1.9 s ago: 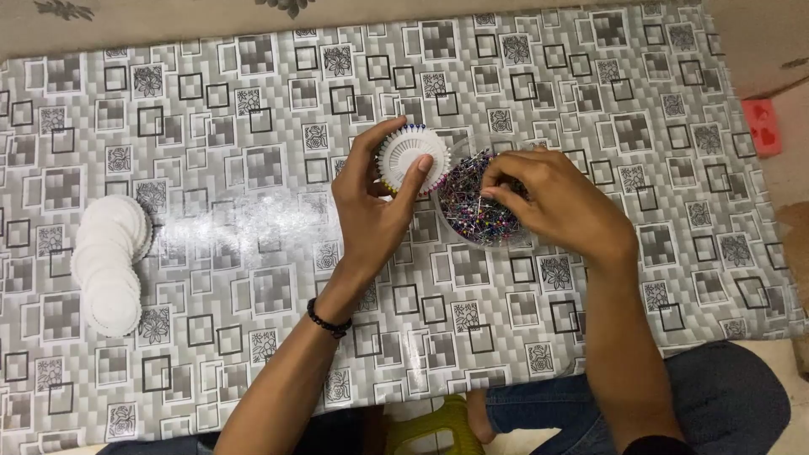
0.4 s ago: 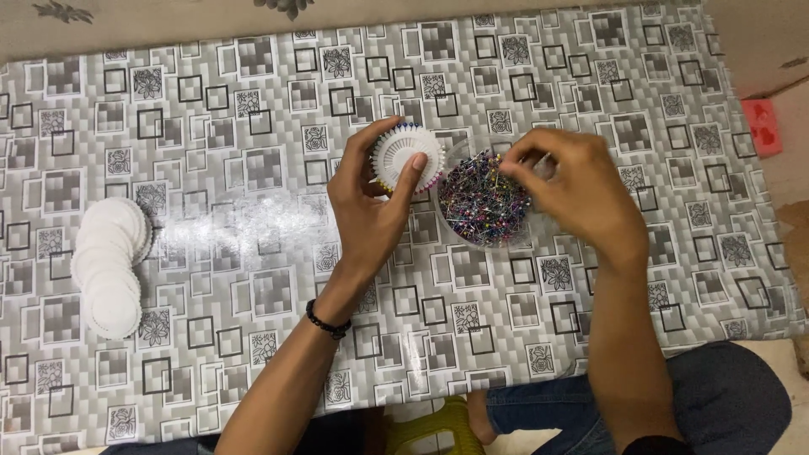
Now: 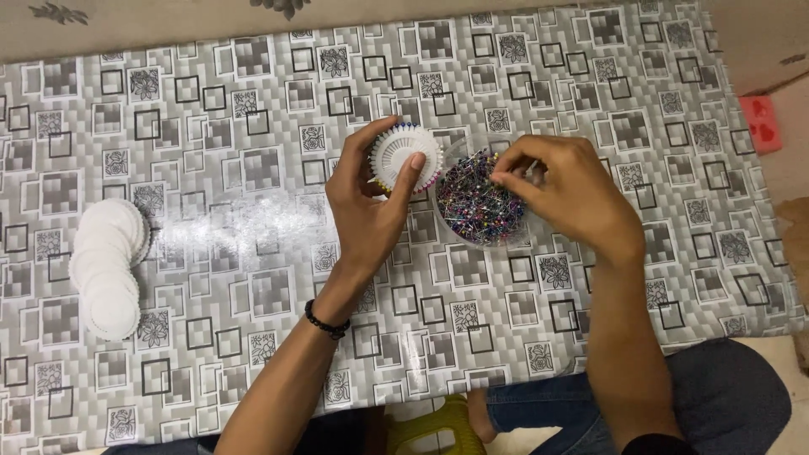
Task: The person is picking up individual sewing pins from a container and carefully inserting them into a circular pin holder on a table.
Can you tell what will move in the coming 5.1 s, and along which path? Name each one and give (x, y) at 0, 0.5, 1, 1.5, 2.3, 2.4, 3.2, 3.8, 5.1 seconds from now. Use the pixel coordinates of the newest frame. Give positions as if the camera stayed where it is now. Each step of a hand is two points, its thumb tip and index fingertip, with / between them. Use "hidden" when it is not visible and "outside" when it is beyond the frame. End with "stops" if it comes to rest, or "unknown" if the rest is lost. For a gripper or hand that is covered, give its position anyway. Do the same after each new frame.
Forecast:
right hand: (505, 182)/(500, 176) (523, 165)/(520, 161) (509, 168)/(505, 166) (512, 159)/(513, 155) (515, 163)/(519, 165) (515, 175)/(519, 175) (507, 175)/(505, 170) (525, 188)/(525, 189) (518, 183)/(508, 177)

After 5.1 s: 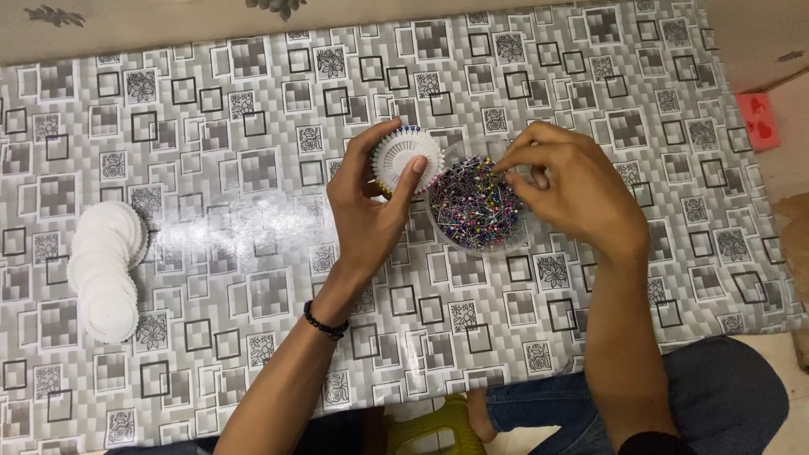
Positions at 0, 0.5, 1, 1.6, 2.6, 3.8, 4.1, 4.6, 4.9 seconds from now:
white circular pin holder: (407, 161) (408, 161) (409, 162) (434, 184) (450, 201) (432, 183) (387, 156) (378, 153) (386, 156)
ball-head sewing pin: hidden hidden hidden (479, 158) (462, 165) hidden hidden hidden hidden
left hand: (414, 158)/(390, 120) (415, 159)/(391, 121) (415, 161)/(389, 122) (448, 184)/(437, 149) (468, 205)/(462, 164) (446, 185)/(434, 146) (397, 148)/(372, 119) (387, 143)/(362, 116) (395, 146)/(375, 119)
right hand: (515, 183)/(505, 177) (500, 203)/(496, 193) (498, 187)/(496, 176) (492, 161)/(487, 147) (479, 175)/(470, 165) (473, 178)/(451, 158) (498, 168)/(488, 155) (475, 203)/(462, 174) (461, 212)/(442, 188)

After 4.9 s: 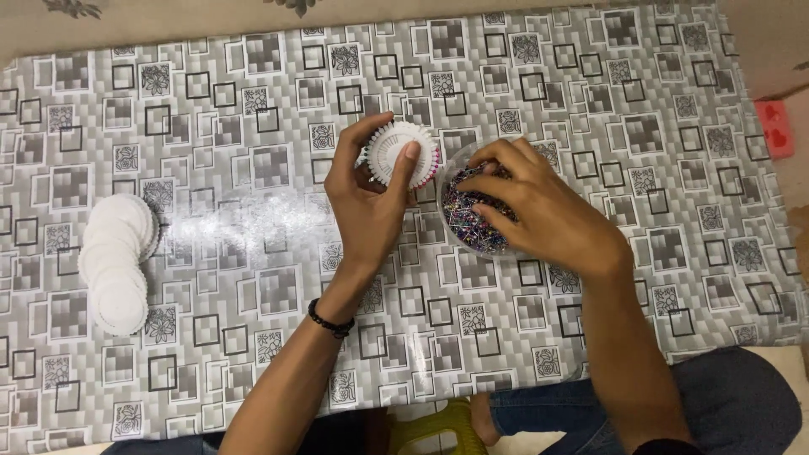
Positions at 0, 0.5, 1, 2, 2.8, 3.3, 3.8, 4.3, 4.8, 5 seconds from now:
white circular pin holder: (402, 155) (406, 157) (407, 158) (408, 158) (408, 159) (409, 159) (408, 159) (410, 159) (436, 176) (437, 180)
ball-head sewing pin: hidden hidden hidden hidden hidden hidden hidden (497, 171) (510, 160) (507, 169)
left hand: (412, 145)/(392, 117) (417, 148)/(395, 119) (418, 149)/(396, 119) (419, 150)/(397, 119) (421, 152)/(399, 121) (421, 151)/(401, 121) (420, 150)/(398, 118) (416, 149)/(396, 118) (454, 172)/(443, 128) (456, 174)/(450, 138)
right hand: (475, 214)/(456, 189) (477, 212)/(473, 195) (499, 201)/(497, 196) (498, 209)/(469, 190) (485, 214)/(474, 198) (485, 212)/(473, 194) (491, 194)/(487, 191) (509, 177)/(501, 171) (524, 159)/(515, 160) (524, 167)/(511, 169)

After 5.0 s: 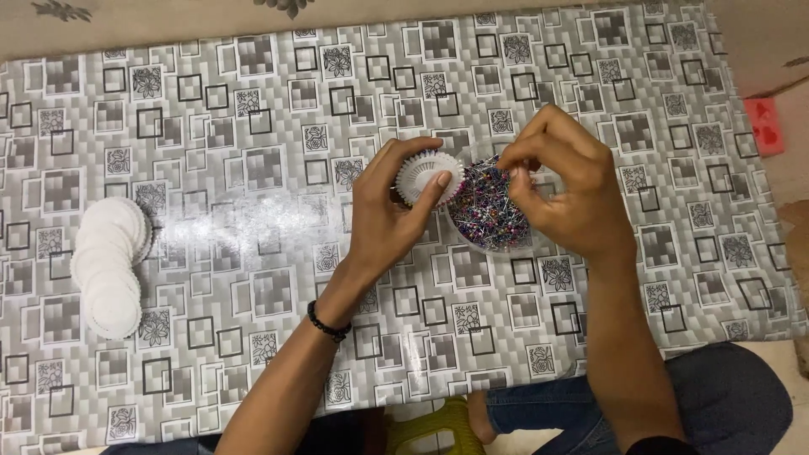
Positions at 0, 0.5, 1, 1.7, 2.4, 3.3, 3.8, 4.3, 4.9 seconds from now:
white circular pin holder: (429, 179) (442, 187) (448, 191) (451, 194) (451, 199) (444, 190) (448, 192) (421, 173) (401, 159)
ball-head sewing pin: (498, 168) (486, 155) (478, 166) (469, 170) (475, 171) hidden hidden hidden hidden
left hand: (447, 173)/(441, 138) (460, 186)/(455, 147) (464, 194)/(464, 156) (467, 196)/(467, 159) (471, 203)/(475, 161) (462, 192)/(455, 148) (467, 202)/(452, 154) (435, 172)/(423, 139) (413, 152)/(395, 121)
right hand: (515, 165)/(502, 168) (502, 153)/(490, 152) (492, 161)/(481, 167) (481, 172)/(471, 174) (490, 176)/(476, 178) (493, 174)/(473, 149) (488, 183)/(462, 157) (502, 171)/(494, 160) (483, 244)/(475, 213)

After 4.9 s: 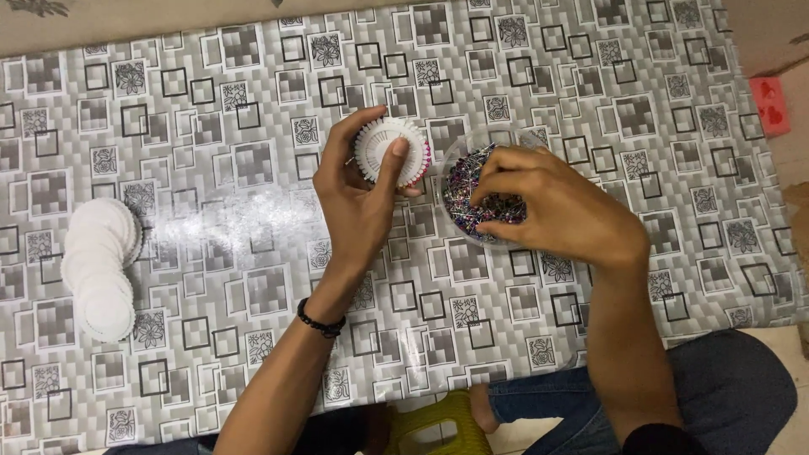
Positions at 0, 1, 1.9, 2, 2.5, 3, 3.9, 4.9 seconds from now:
right hand: (480, 237)/(470, 205) (480, 203)/(483, 174) (481, 216)/(473, 188) (479, 232)/(477, 198) (489, 215)/(488, 193) (478, 237)/(465, 222) (492, 218)/(480, 209) (504, 196)/(488, 187)

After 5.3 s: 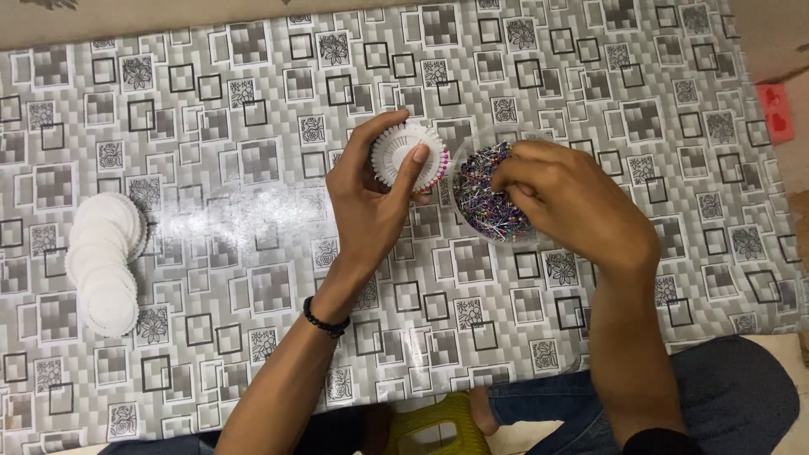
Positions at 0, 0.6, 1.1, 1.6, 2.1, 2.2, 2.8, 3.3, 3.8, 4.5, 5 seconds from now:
right hand: (521, 192)/(496, 187) (518, 175)/(495, 152) (521, 184)/(485, 162) (527, 171)/(504, 141) (531, 168)/(503, 140) (524, 172)/(497, 151) (556, 171)/(542, 151) (523, 176)/(526, 171) (529, 185)/(526, 182) (540, 171)/(536, 163) (540, 183)/(536, 173)

